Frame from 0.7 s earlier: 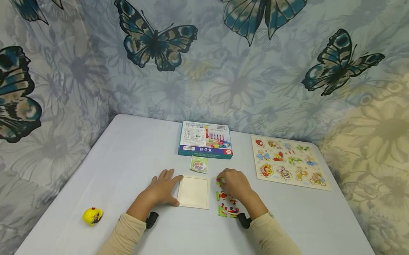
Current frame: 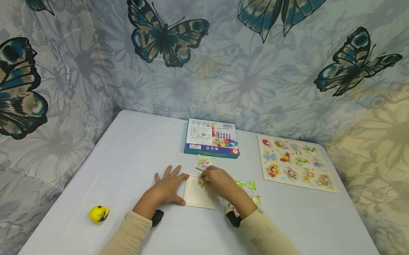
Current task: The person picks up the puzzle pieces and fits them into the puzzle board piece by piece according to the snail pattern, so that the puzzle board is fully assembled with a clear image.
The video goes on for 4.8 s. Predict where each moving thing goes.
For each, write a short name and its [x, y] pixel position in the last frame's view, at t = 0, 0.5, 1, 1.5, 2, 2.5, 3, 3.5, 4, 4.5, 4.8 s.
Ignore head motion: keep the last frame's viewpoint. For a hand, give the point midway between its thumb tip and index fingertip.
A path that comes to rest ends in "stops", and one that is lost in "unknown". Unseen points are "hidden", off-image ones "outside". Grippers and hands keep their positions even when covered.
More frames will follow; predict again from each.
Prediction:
green corner puzzle piece with pink flower: [203, 181] [194, 182] stops
green edge puzzle piece: [241, 184] [241, 184] [241, 184] [241, 184] [241, 185] [240, 185] [234, 182] [208, 182] [203, 182] stops
right hand: [209, 181] [199, 182] [198, 182] [219, 180] [248, 188] [248, 187] [242, 184] [215, 184] [209, 186] stops

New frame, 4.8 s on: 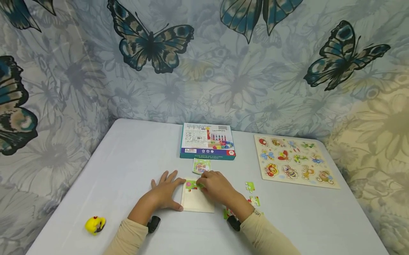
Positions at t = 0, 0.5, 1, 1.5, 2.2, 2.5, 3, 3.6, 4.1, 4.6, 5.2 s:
green and white corner puzzle piece: [250, 186] [249, 186] [249, 185] [251, 187] [237, 184] [220, 186] [207, 186] stops
right hand: [204, 188] [223, 184] [252, 187] [256, 189] [244, 186] [227, 187] [213, 189] [212, 189] [213, 189] [229, 196] [231, 200]

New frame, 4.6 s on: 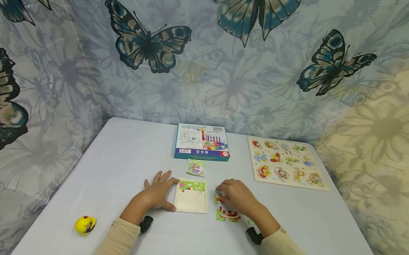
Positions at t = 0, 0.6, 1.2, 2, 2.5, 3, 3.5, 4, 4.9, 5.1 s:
green and red edge puzzle piece: [218, 199] [218, 199] [217, 198] [187, 195] [183, 195] stops
right hand: [223, 196] [224, 201] [224, 201] [192, 197] [189, 197] [189, 196] [189, 195] [190, 194] [222, 195] [233, 198]

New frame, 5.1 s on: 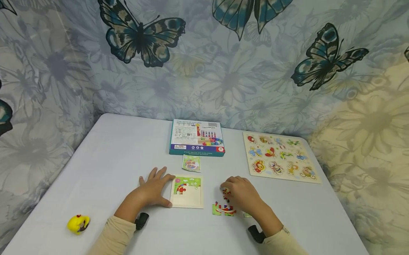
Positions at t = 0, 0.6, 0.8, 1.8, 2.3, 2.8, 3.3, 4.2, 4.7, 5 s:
red snail shell center puzzle piece: [226, 193] [226, 196] [227, 195] [187, 192] stops
green, white and red edge puzzle piece: [242, 197] [242, 197] [242, 197] [242, 197] [242, 197] [242, 197] [242, 196] [241, 196] [232, 192] [209, 191]
right hand: [229, 193] [233, 197] [233, 197] [193, 193] [192, 192] [202, 190] [238, 193] [249, 199] [238, 194] [215, 194]

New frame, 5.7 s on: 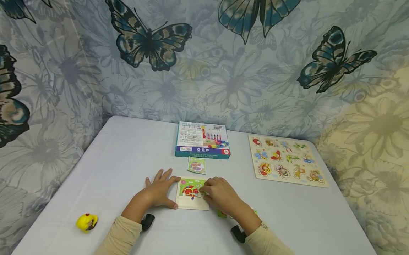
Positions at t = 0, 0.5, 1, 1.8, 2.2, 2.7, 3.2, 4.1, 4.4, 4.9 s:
green corner puzzle piece with red tip: [222, 214] [222, 214] [222, 214] [221, 212] [217, 209] [186, 200] [182, 200] stops
right hand: [207, 196] [206, 195] [215, 198] [229, 214] [225, 212] [194, 201] [190, 201] [188, 204] stops

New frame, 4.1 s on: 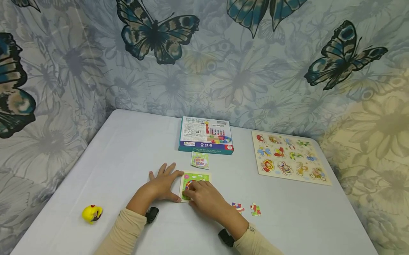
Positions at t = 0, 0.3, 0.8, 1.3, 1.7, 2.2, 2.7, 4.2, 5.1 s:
red and purple striped puzzle piece: [238, 208] [238, 208] [238, 208] [237, 207] [236, 207] [236, 209] [222, 203] [194, 195] [195, 196]
right hand: [192, 199] [192, 199] [192, 199] [217, 202] [239, 211] [243, 212] [229, 205] [200, 197] [205, 200]

